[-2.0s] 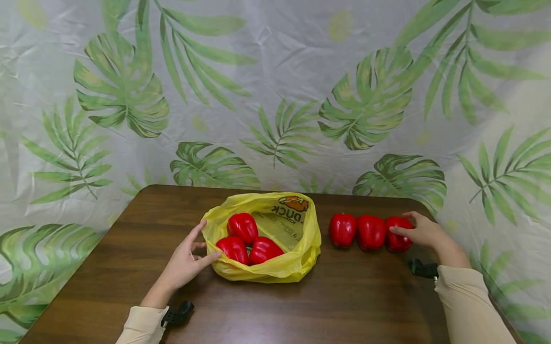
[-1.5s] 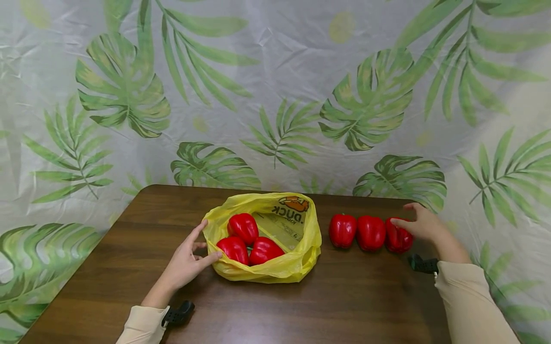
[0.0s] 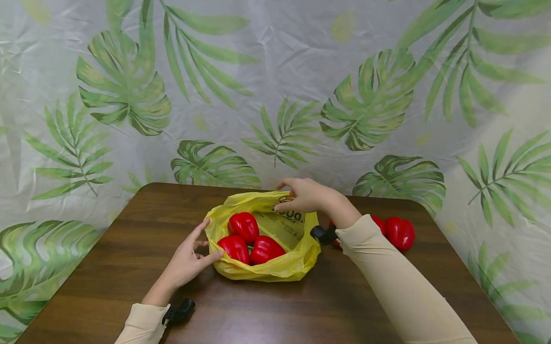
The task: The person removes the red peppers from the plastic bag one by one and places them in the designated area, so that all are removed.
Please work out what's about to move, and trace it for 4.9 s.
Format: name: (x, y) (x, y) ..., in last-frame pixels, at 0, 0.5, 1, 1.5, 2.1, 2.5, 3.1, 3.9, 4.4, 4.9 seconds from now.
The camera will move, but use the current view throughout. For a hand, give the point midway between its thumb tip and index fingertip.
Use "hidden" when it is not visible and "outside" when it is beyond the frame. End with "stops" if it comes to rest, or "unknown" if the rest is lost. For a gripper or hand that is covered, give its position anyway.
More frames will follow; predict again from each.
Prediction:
red bell pepper: (267, 250) (267, 250) (267, 250) (266, 253) (265, 254) (266, 254) (264, 245) (268, 223) (284, 220) (307, 219)
right hand: (279, 198) (262, 222) (262, 240) (261, 247) (258, 252) (259, 251) (258, 236) (266, 213) (282, 207) (309, 207)

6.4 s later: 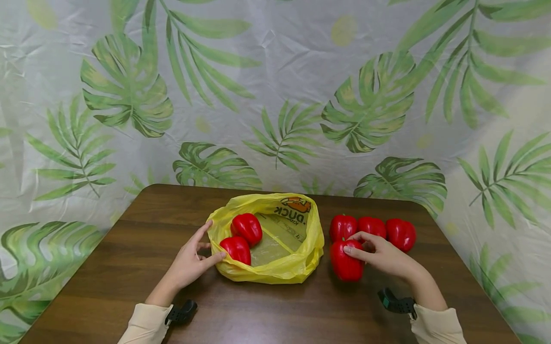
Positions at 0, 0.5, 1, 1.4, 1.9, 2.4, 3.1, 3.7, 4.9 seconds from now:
right hand: (349, 247) (349, 253) (351, 251) (351, 251) (354, 250) (359, 231) (323, 210) (284, 209) (249, 221)

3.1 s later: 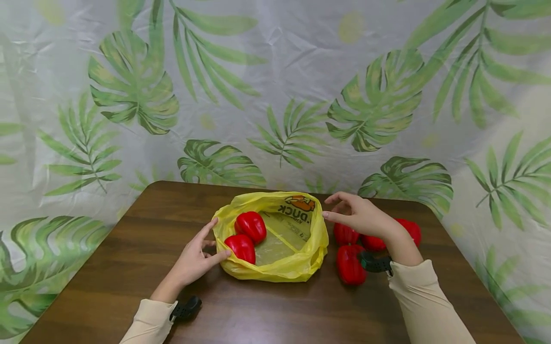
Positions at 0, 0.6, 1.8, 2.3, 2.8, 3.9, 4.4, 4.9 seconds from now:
red bell pepper: (251, 227) (251, 227) (251, 227) (250, 227) (251, 227) (258, 224) (266, 220) (276, 218)
right hand: (327, 209) (288, 208) (253, 219) (250, 221) (251, 221) (258, 218) (265, 213) (276, 210)

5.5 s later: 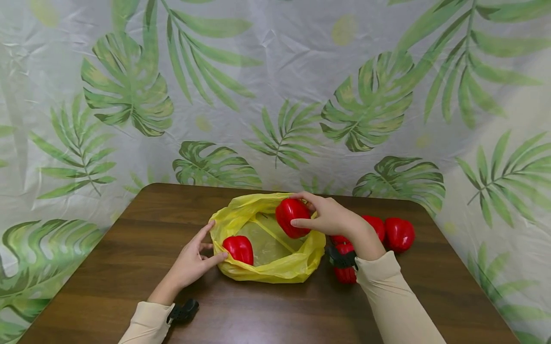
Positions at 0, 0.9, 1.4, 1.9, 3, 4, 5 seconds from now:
red bell pepper: (294, 218) (339, 230) (366, 237) (379, 245) (387, 263) (382, 265) (382, 267)
right hand: (296, 209) (339, 224) (365, 229) (380, 236) (387, 252) (382, 255) (366, 229)

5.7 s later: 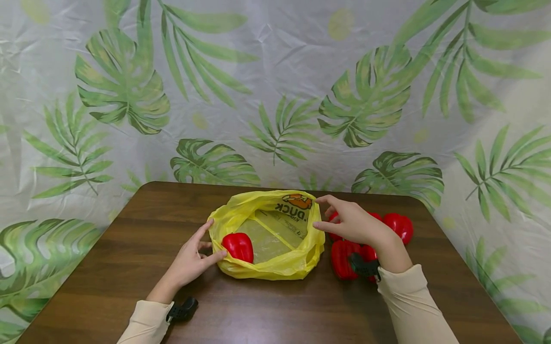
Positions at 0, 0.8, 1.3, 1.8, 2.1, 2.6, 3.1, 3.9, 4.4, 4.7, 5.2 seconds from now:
red bell pepper: (238, 247) (238, 247) (238, 247) (238, 247) (238, 247) (238, 248) (236, 247) (236, 246) (235, 245) (237, 244) (244, 233)
right hand: (317, 212) (285, 208) (264, 213) (249, 230) (247, 237) (244, 239) (243, 237) (241, 241) (241, 238) (241, 237) (249, 223)

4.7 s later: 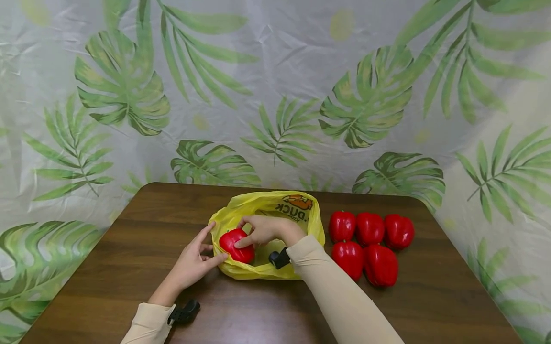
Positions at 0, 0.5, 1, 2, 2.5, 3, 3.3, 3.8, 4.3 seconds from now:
red bell pepper: (238, 246) (245, 234) (272, 224) (315, 215) (344, 215) (378, 227) (397, 236) (411, 248) (420, 256)
right hand: (242, 238) (250, 225) (277, 214) (323, 206) (352, 205) (387, 217) (405, 227) (422, 237) (430, 246)

